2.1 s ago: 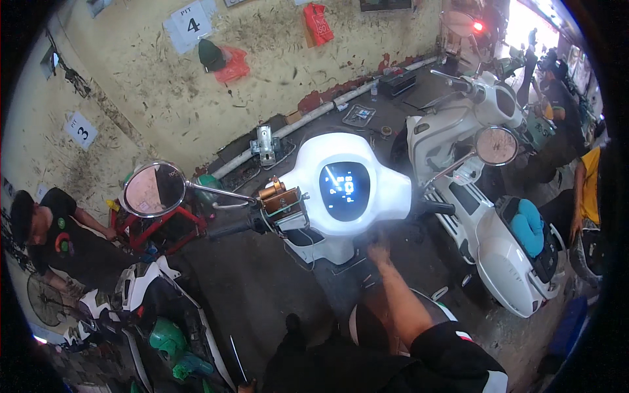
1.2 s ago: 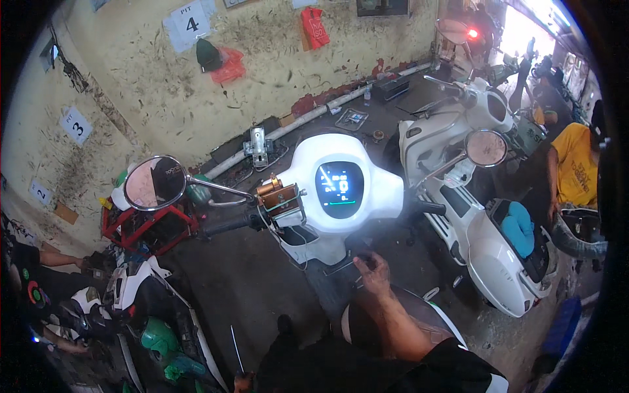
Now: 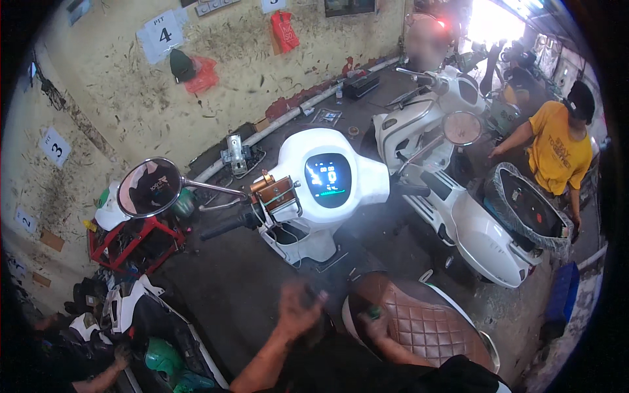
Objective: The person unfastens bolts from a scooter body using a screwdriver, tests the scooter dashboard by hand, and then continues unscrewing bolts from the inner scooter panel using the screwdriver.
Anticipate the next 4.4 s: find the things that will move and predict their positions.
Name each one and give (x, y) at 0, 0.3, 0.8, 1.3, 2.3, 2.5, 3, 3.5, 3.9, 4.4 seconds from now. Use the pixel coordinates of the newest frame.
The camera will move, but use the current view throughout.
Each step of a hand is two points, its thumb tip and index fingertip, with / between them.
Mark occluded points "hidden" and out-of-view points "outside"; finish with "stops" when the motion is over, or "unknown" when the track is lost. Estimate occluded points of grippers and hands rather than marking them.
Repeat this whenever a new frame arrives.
long green-handled screwdriver: (374, 309) (423, 273) (428, 270) (426, 271) (355, 289) (351, 286) (345, 289) (344, 288) (336, 288) (322, 297)
left hand: (320, 293)/(311, 282) (278, 249)/(273, 244) (331, 251)/(339, 220) (338, 260)/(335, 232) (312, 268)/(312, 263) (305, 266)/(303, 263) (309, 268)/(306, 262) (311, 270)/(304, 266) (309, 270)/(306, 265) (302, 267)/(301, 265)
right hand: (359, 315)/(365, 312) (393, 293)/(393, 297) (397, 294)/(397, 298) (395, 295)/(392, 299) (333, 319)/(337, 315) (331, 319)/(333, 313) (331, 321)/(332, 314) (331, 316)/(336, 312) (331, 315)/(337, 315) (328, 323)/(335, 320)

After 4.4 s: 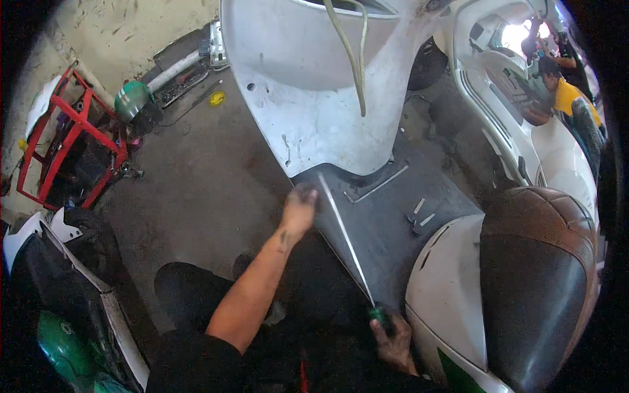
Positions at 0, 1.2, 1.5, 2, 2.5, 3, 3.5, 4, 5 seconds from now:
long green-handled screwdriver: (356, 259) (349, 259) (396, 216) (348, 151) (332, 134) (306, 133) (306, 135) (307, 141) (294, 134)
left hand: (311, 190)/(309, 187) (275, 188)/(281, 188) (295, 192)/(297, 189) (314, 200)/(304, 191) (307, 184)/(293, 171) (308, 166)/(308, 156) (318, 149)/(304, 127) (303, 124)/(332, 124) (280, 107)/(308, 99)
right hand: (371, 322)/(381, 312) (411, 304)/(409, 289) (470, 234)/(475, 215) (328, 108)/(346, 92) (305, 93)/(335, 81) (275, 114)/(288, 62) (280, 109)/(308, 60) (315, 129)/(327, 72) (291, 110)/(294, 58)

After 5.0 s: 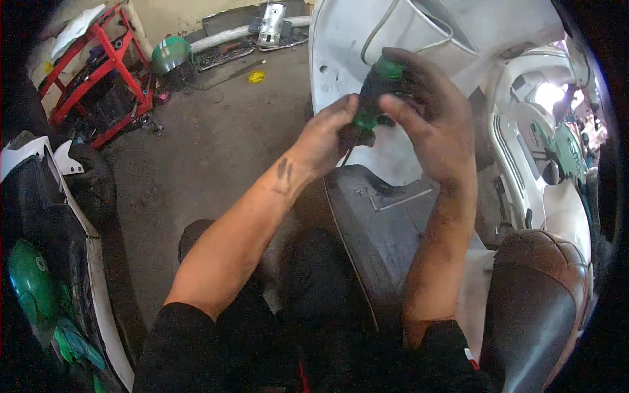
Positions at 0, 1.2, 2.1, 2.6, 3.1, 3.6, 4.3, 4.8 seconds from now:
long green-handled screwdriver: (364, 124) (364, 121) (369, 122) (366, 118) (364, 121) (360, 120) (481, 260) (439, 282)
left hand: (355, 96)/(375, 97) (356, 106)/(373, 112) (363, 141)/(363, 142) (359, 148)/(362, 146) (352, 155)/(351, 152) (348, 161)/(345, 151) (362, 191)/(360, 187) (370, 176)/(365, 174)
right hand: (381, 99)/(392, 56) (364, 88)/(390, 47) (366, 78)/(399, 62) (359, 65)/(356, 58) (390, 68)/(359, 75) (400, 51)/(370, 69) (522, 217)/(519, 207) (465, 283)/(472, 275)

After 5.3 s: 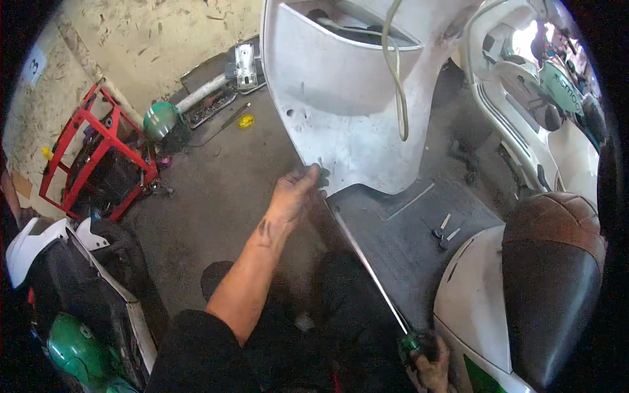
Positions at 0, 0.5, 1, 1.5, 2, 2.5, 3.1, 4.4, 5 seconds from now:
long green-handled screwdriver: (377, 283) (377, 264) (372, 271) (369, 269) (370, 261) (370, 262) (368, 266) (368, 264) (372, 269)
left hand: (318, 169)/(322, 172) (317, 174)/(325, 174) (327, 192)/(331, 195) (324, 190)/(328, 194) stops
right hand: (414, 349)/(422, 335) (402, 326)/(414, 308) (391, 327)/(403, 313) (390, 327)/(402, 313) (388, 312)/(400, 299) (390, 316)/(403, 301) (390, 324)/(402, 312) (389, 319)/(399, 305) (401, 322)/(403, 310)

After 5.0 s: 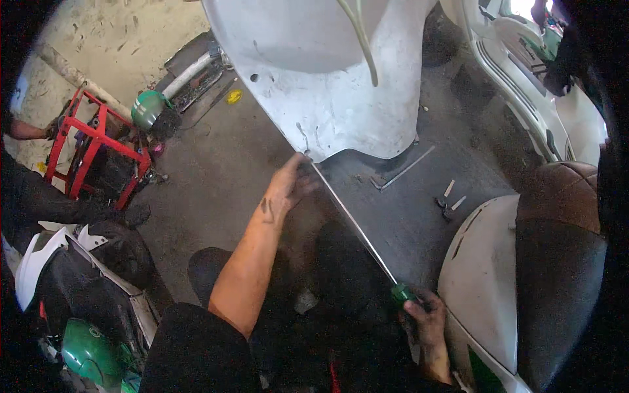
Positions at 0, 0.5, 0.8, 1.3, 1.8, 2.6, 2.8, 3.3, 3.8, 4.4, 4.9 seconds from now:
long green-handled screwdriver: (369, 244) (362, 243) (363, 241) (361, 239) (351, 243) (355, 241) (354, 243) (359, 249) (374, 251) (369, 251) (357, 252)
left hand: (307, 155)/(315, 159) (305, 156)/(311, 159) (307, 156)/(315, 161) (302, 159)/(296, 167) (314, 164)/(304, 159) (308, 159)/(299, 158) (310, 160)/(300, 159) (308, 159)/(297, 159) (305, 154)/(312, 156) (300, 149)/(312, 154) (302, 158)/(313, 162)
right hand: (402, 304)/(405, 290) (387, 304)/(394, 289) (384, 303)/(396, 284) (382, 300)/(395, 282) (365, 305)/(377, 288) (372, 305)/(386, 283) (372, 305)/(385, 284) (382, 313)/(394, 294) (404, 325)/(413, 306) (403, 322)/(409, 307) (390, 319)/(389, 304)

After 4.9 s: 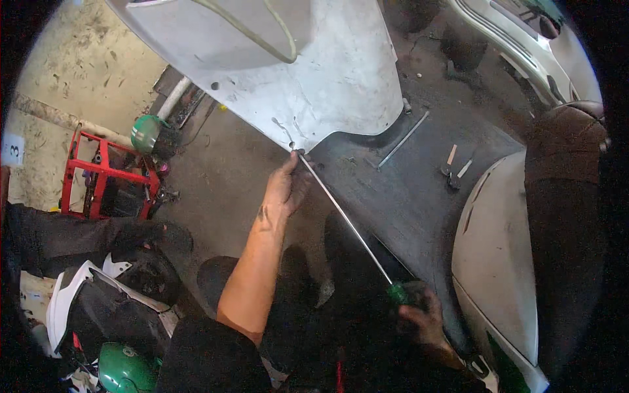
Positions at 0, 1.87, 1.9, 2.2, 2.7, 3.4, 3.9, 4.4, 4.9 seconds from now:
long green-handled screwdriver: (361, 238) (361, 228) (361, 228) (359, 229) (351, 234) (356, 235) (361, 234) (404, 220) (444, 190)
left hand: (291, 151)/(303, 153) (288, 150)/(290, 153) (287, 150)/(289, 152) (291, 149)/(290, 150) (309, 159)/(292, 148) (299, 156)/(283, 154) (291, 141)/(291, 157) (300, 146)/(289, 155) (369, 128)/(377, 130)
right hand: (403, 305)/(403, 288) (392, 291)/(402, 267) (392, 291)/(402, 267) (387, 289)/(399, 266) (377, 294)/(388, 273) (383, 296)/(394, 272) (387, 294)/(399, 271) (413, 297)/(436, 270) (423, 249)/(436, 226)

